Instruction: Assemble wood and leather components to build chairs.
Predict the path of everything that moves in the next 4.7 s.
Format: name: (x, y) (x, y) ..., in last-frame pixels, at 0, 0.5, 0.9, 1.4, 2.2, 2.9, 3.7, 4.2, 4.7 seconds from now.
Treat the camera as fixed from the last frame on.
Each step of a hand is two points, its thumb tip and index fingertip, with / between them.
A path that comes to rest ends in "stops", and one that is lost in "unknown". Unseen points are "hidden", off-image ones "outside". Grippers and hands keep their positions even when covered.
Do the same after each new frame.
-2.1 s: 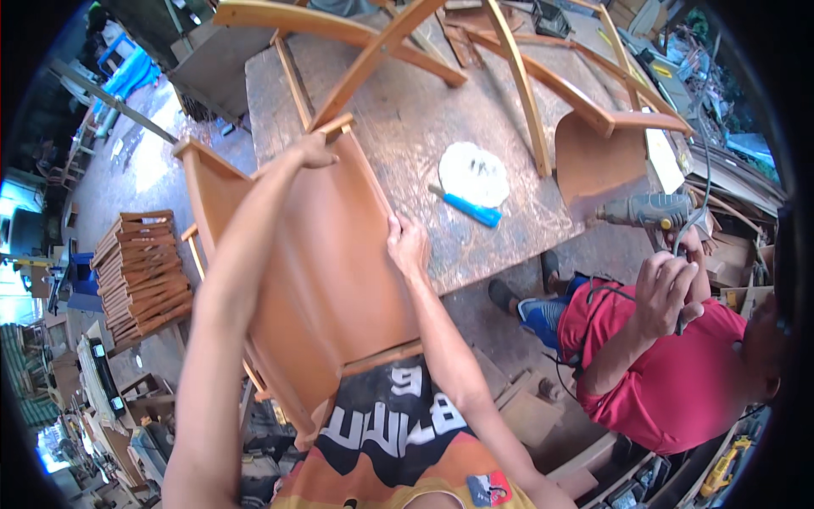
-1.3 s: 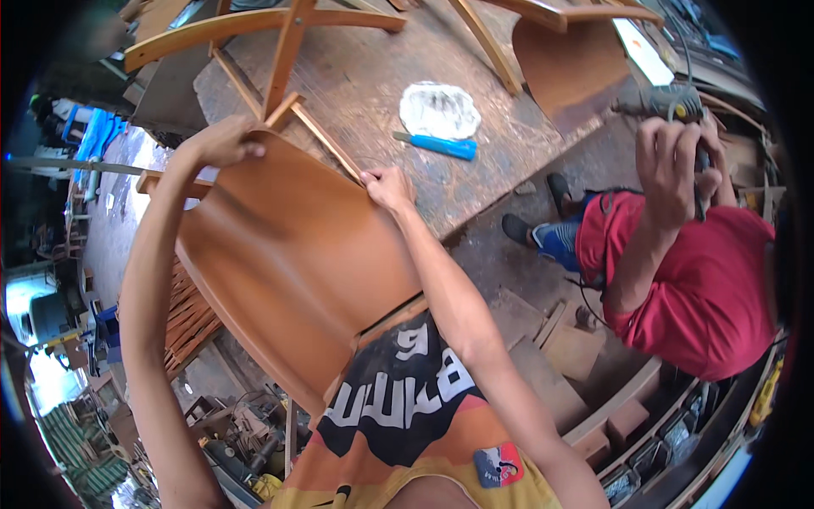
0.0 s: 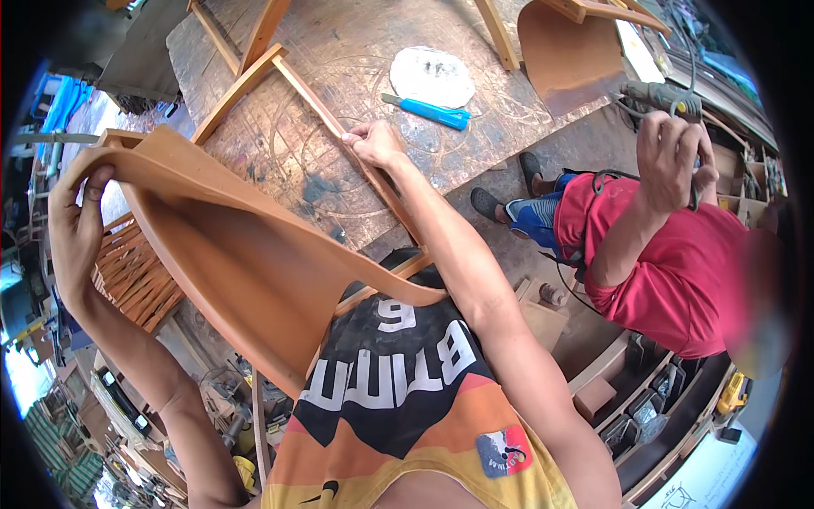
wooden chair frame with brown leather seat: (261, 242) (263, 228) (266, 241) (242, 324) (248, 303) (264, 287) (252, 282) (258, 280) (264, 279)
left hand: (103, 173)/(110, 155) (147, 166)/(150, 162) (147, 227)/(147, 222) (159, 339)/(155, 335) (220, 313)/(219, 309) (220, 233)/(227, 229) (233, 204)/(239, 199) (248, 191)/(251, 188) (259, 195)/(259, 193)
right hand: (348, 138)/(352, 136) (345, 139)/(353, 139) (336, 146)/(346, 150) (247, 255)/(259, 251) (236, 285)/(247, 300) (251, 250)/(259, 268) (269, 234)/(276, 243) (237, 200)/(244, 188) (251, 188)/(258, 186)

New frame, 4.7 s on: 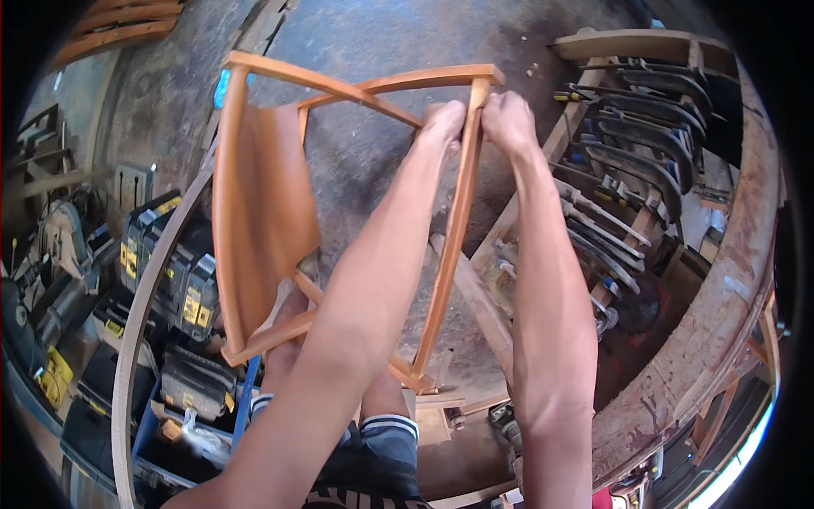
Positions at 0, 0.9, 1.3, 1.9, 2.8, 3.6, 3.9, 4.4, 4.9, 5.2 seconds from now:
wooden chair frame with brown leather seat: (282, 204) (276, 212) (282, 207) (282, 206) (297, 203) (280, 211) (280, 211) (278, 224) (266, 242) (269, 237)
long brown leather strip: hidden hidden hidden hidden (380, 271) (390, 290) (400, 298) (403, 275) (421, 287) (449, 323)
left hand: (456, 108)/(463, 109) (458, 95)/(469, 100) (454, 107)/(462, 113) (429, 146)/(426, 149) (362, 226)/(356, 234) (382, 219)/(377, 225) (423, 225)/(412, 219) (446, 258)/(434, 285) (413, 285)/(421, 289) (389, 337)/(391, 335)
right hand: (480, 96)/(480, 106) (463, 91)/(467, 103) (467, 90)/(471, 114) (502, 126)/(485, 133) (505, 178)/(478, 186) (471, 234)/(447, 237) (398, 299)/(380, 310) (399, 288)/(388, 287) (422, 293)/(417, 297) (432, 321)/(420, 327)

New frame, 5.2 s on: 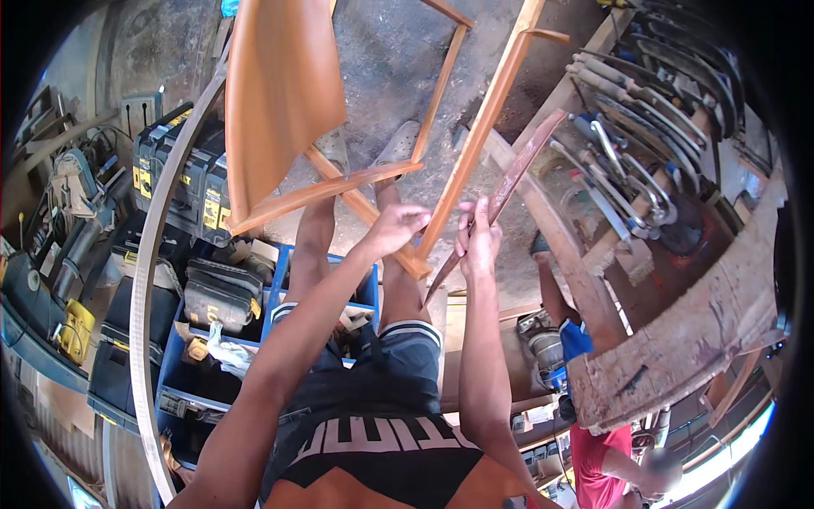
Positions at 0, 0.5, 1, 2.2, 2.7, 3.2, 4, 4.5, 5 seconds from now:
wooden chair frame with brown leather seat: (295, 115) (302, 91) (300, 108) (315, 104) (301, 115) (308, 106) (305, 108) (297, 108) (300, 89)
long brown leather strip: (496, 204) (540, 79) (544, 96) hidden (475, 236) (480, 254) (452, 256) (478, 243) (483, 221)
left hand: (430, 216)/(432, 216) (428, 255)/(411, 254) (432, 250)/(417, 254) (396, 233)/(397, 231) (412, 222)/(409, 232) (397, 226)/(395, 243) (410, 203)/(427, 205) (405, 196)/(408, 205) (421, 208)/(415, 199)
right hand: (478, 199)/(464, 207) (534, 15)/(533, 49) (526, 78)/(515, 100) (426, 236)/(444, 237) (440, 244)/(443, 244) (458, 263)/(460, 268) (444, 205)/(441, 226) (471, 217)/(467, 228) (458, 226)/(456, 243)

